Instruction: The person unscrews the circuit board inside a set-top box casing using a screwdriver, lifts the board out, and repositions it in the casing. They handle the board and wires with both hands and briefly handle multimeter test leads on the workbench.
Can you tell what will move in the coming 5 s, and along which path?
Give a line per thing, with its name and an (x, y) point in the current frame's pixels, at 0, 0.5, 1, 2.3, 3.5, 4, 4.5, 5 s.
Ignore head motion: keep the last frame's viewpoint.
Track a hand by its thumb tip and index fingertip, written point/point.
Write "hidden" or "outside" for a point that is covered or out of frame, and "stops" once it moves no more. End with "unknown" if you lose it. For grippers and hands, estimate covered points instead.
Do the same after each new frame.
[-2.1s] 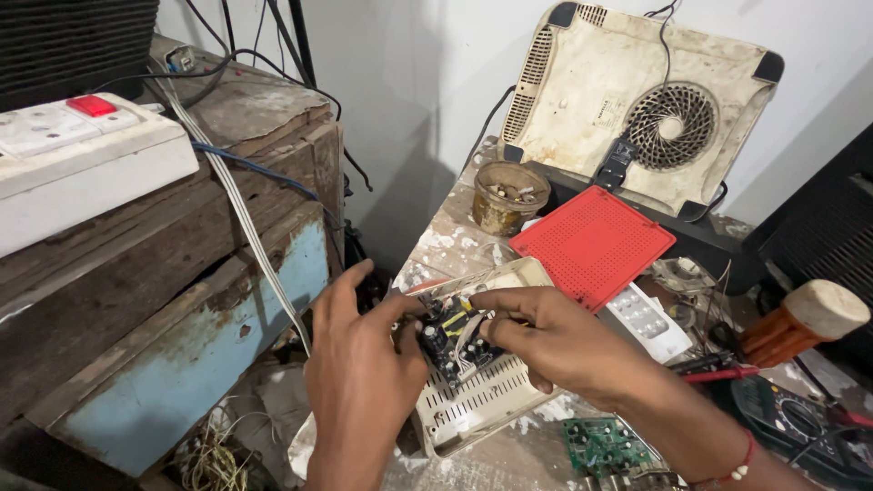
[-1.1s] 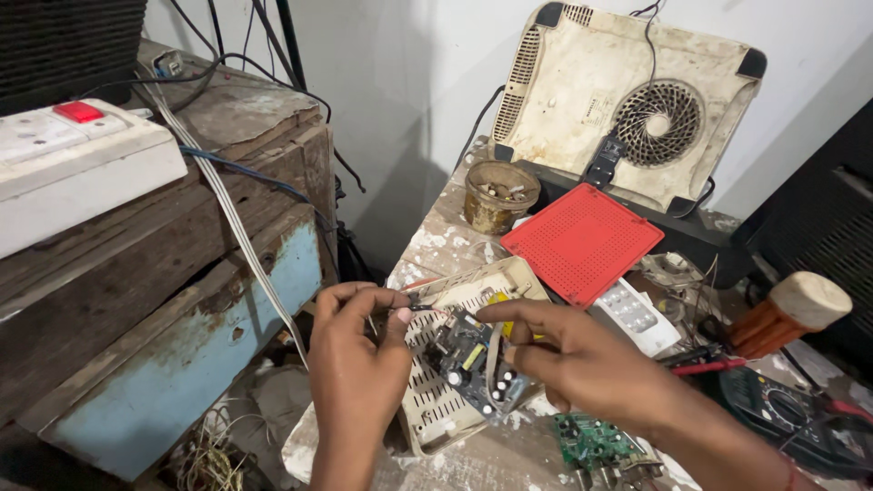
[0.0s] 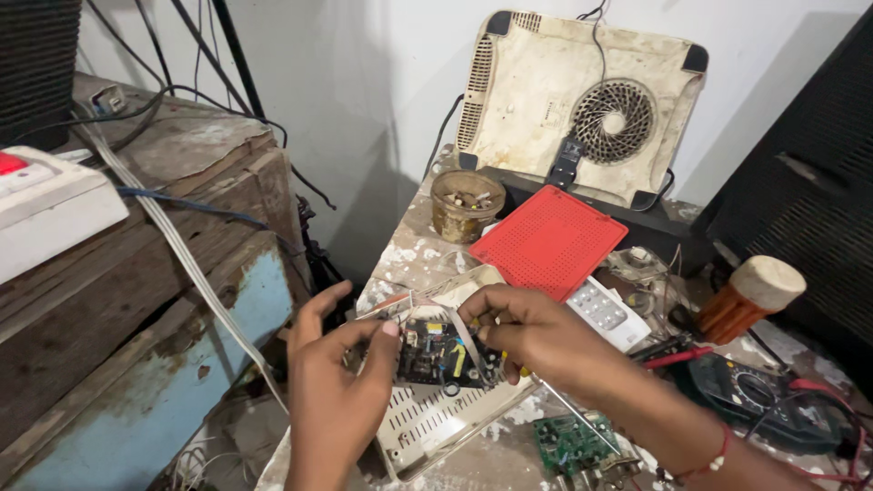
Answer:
dark circuit board with ribbon cable: (439, 353) (441, 346) (443, 346) (448, 350) (445, 331) (448, 333) (449, 336) (443, 362)
yellow-handled screwdriver: (535, 381) (535, 374) (535, 370) (539, 370) (530, 366) (530, 363) (532, 363) (548, 378)
left hand: (390, 335)/(385, 328) (394, 326)/(398, 318) (395, 328)/(401, 316) (366, 315)/(375, 311) (386, 337)/(391, 323) (367, 353)/(393, 324) (391, 343)/(390, 329) (392, 365)/(382, 356)
right hand: (481, 338)/(461, 332) (485, 332)/(465, 326) (482, 317)/(462, 315) (475, 316)/(459, 320) (469, 296)/(456, 301) (471, 295)/(460, 304) (475, 303)/(464, 308) (454, 323)/(447, 322)

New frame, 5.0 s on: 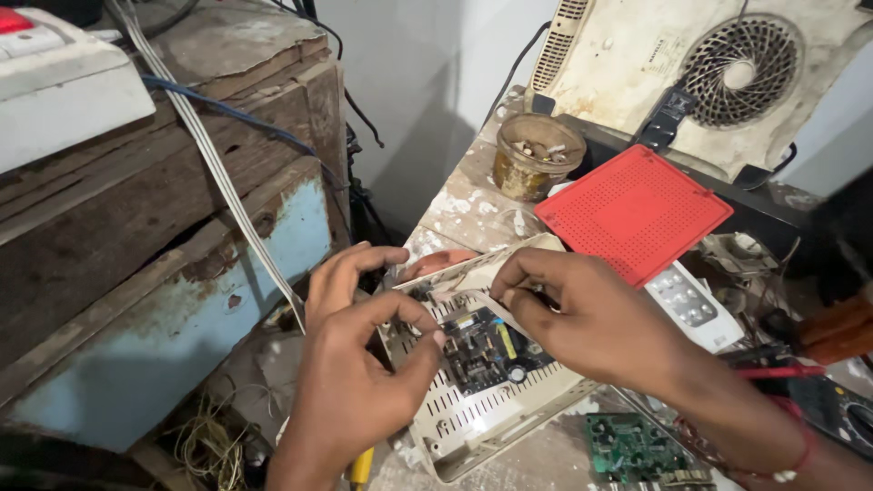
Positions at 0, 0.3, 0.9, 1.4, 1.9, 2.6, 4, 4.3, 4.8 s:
dark circuit board with ribbon cable: (491, 349) (505, 350) (538, 363) stops
beige vented set-top box casing: (491, 361) (497, 362) (505, 365) (508, 364) (509, 361) (502, 366) (521, 371) (551, 317) (521, 354)
yellow-handled screwdriver: (617, 389) (603, 375) (595, 355) (609, 263) (506, 208) (515, 238) (514, 230) stops
left hand: (431, 343)/(422, 331) (430, 349)/(419, 336) (442, 343)/(432, 332) (443, 340)/(434, 329) (443, 337)/(433, 328) (438, 340)/(430, 328) (408, 295)/(410, 266) (399, 333)/(406, 299) (370, 294)/(384, 263)
right hand: (509, 303)/(499, 299) (526, 292)/(512, 276) (604, 370)/(606, 342) (613, 270)/(614, 253) (507, 218)/(504, 197) (516, 227)/(520, 222) (621, 331)/(624, 313) (660, 291)/(654, 273) (619, 306)/(606, 297)

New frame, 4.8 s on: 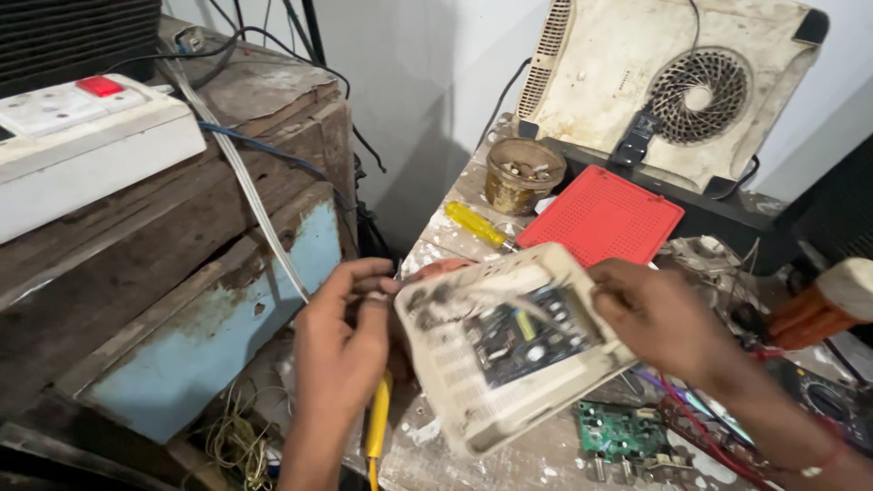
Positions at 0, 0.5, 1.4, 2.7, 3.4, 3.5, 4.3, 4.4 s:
dark circuit board with ribbon cable: (527, 334) (527, 334) (486, 332) (449, 291) (456, 304) (455, 306) (467, 272) (466, 273)
beige vented set-top box casing: (513, 348) (496, 359) (485, 358) stops
left hand: (379, 292)/(389, 266) (418, 319)/(421, 286) (416, 332)/(412, 300) (398, 318)/(389, 276) (398, 322)/(395, 295) (396, 319)/(392, 296) (396, 294)/(392, 277) (395, 293)/(393, 277)
right hand: (593, 299)/(583, 293) (566, 301)/(565, 280) (519, 300)/(502, 299) (501, 290)/(475, 266) (499, 306)/(475, 275) (498, 307)/(477, 279) (513, 251)/(505, 259) (513, 252)/(505, 261)

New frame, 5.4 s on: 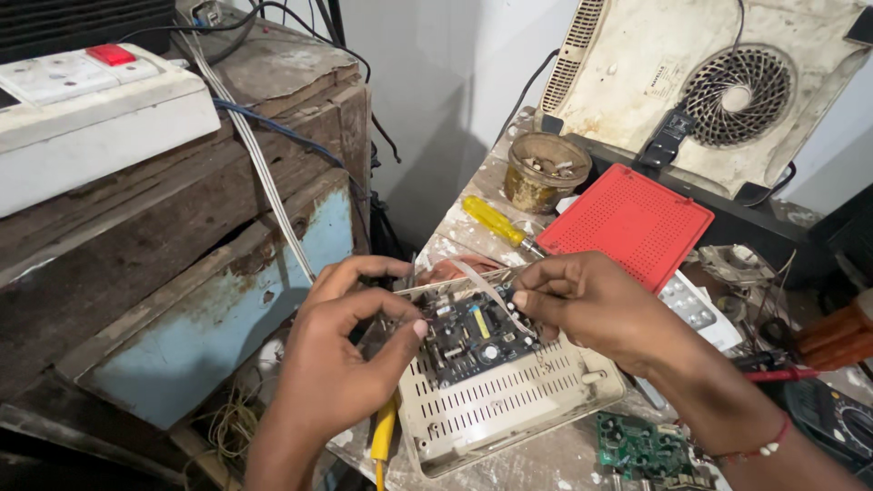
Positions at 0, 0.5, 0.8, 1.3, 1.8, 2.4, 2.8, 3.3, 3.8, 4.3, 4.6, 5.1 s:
dark circuit board with ribbon cable: (477, 331) (464, 328) (459, 325) (469, 320) (468, 318) (466, 318) (470, 316) (471, 316) (470, 314) (466, 318) (467, 316) (462, 311)
left hand: (417, 330)/(414, 320) (410, 321)/(405, 316) (408, 318)/(403, 312) (410, 316)/(404, 307) (416, 316)/(410, 309) (453, 374)/(424, 279) (458, 379)/(430, 278) (450, 374)/(428, 279) (456, 371)/(428, 279) (443, 371)/(423, 278) (444, 370)/(426, 280) (440, 358)/(415, 270)
right hand: (515, 303)/(512, 307) (503, 306)/(504, 312) (496, 299)/(494, 304) (509, 296)/(506, 301) (509, 298)/(505, 304) (508, 296)/(507, 305) (511, 295)/(508, 306) (508, 298)/(505, 309) (509, 296)/(502, 304) (507, 297)/(502, 303) (503, 300)/(498, 307) (503, 294)/(504, 301)

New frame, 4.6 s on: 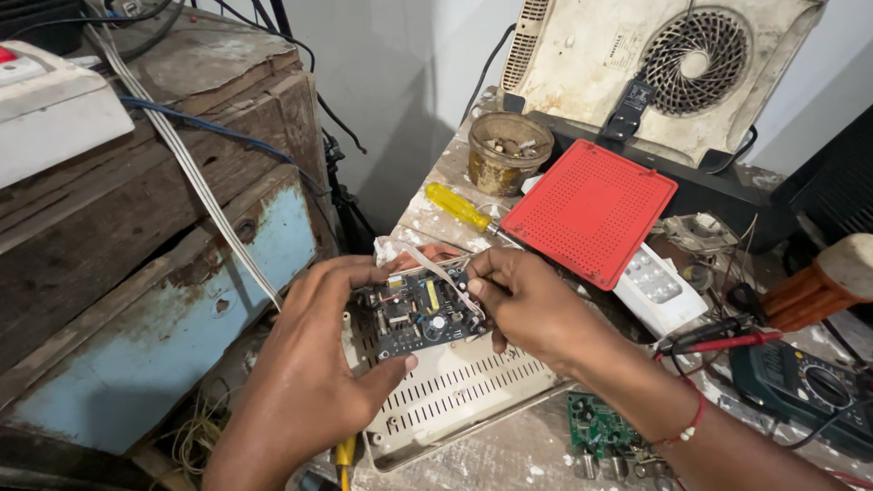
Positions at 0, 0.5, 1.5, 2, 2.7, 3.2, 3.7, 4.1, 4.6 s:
dark circuit board with ribbon cable: (427, 307) (419, 303) (426, 334) (426, 337) (424, 343) stops
beige vented set-top box casing: (454, 359) (454, 359) (454, 359) (454, 359) (454, 359) (454, 359) (453, 383) (447, 381) (446, 381)
left hand: (403, 366)/(376, 274) (396, 354)/(363, 264) (358, 310)/(351, 289) (391, 360)/(367, 308) (377, 328)/(359, 317) (384, 343)/(375, 334) (360, 324)/(352, 303) (360, 321)/(353, 305) (358, 324)/(366, 309)
right hand: (466, 287)/(461, 294) (464, 282)/(466, 288) (467, 298)/(459, 306) (467, 304)/(466, 311) (452, 295)/(460, 304) (445, 292)/(467, 295) (449, 292)/(486, 308) (437, 325)/(452, 288) (444, 377)/(431, 320)

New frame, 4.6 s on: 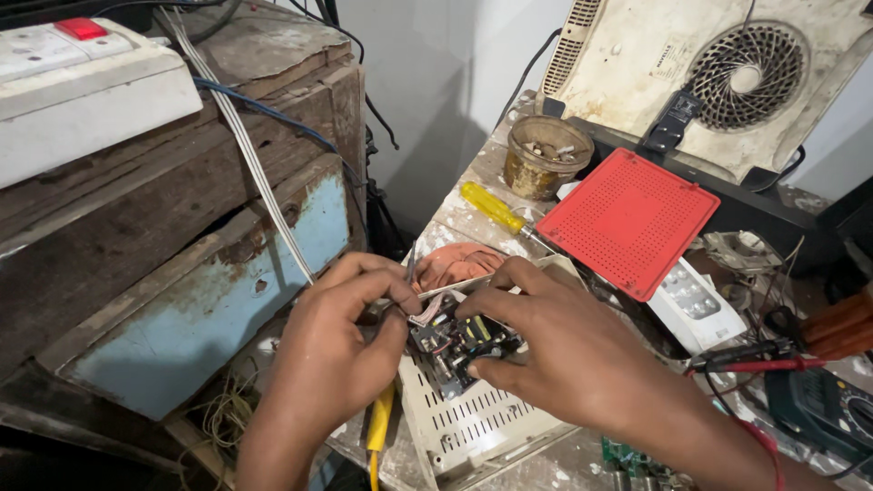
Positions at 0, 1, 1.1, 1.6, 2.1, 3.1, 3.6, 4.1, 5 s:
dark circuit board with ribbon cable: (461, 345) (466, 346) (465, 344) (458, 356) (451, 369) (522, 342) (530, 345) (519, 341) (513, 344)
beige vented set-top box casing: (494, 379) (496, 377) (497, 379) (507, 376) (511, 384) (548, 374) stops
left hand: (398, 316)/(407, 302) (410, 315)/(402, 299) (405, 315)/(398, 297) (388, 311)/(380, 296) (399, 333)/(408, 306) (473, 314)/(470, 291) stops
right hand: (477, 377)/(467, 319) (481, 368)/(465, 308) (474, 363)/(465, 302) (422, 372)/(426, 343) (435, 340)/(441, 328) (574, 349)/(573, 329) (585, 343)/(596, 321) (561, 321)/(559, 289) (542, 339)/(522, 297)

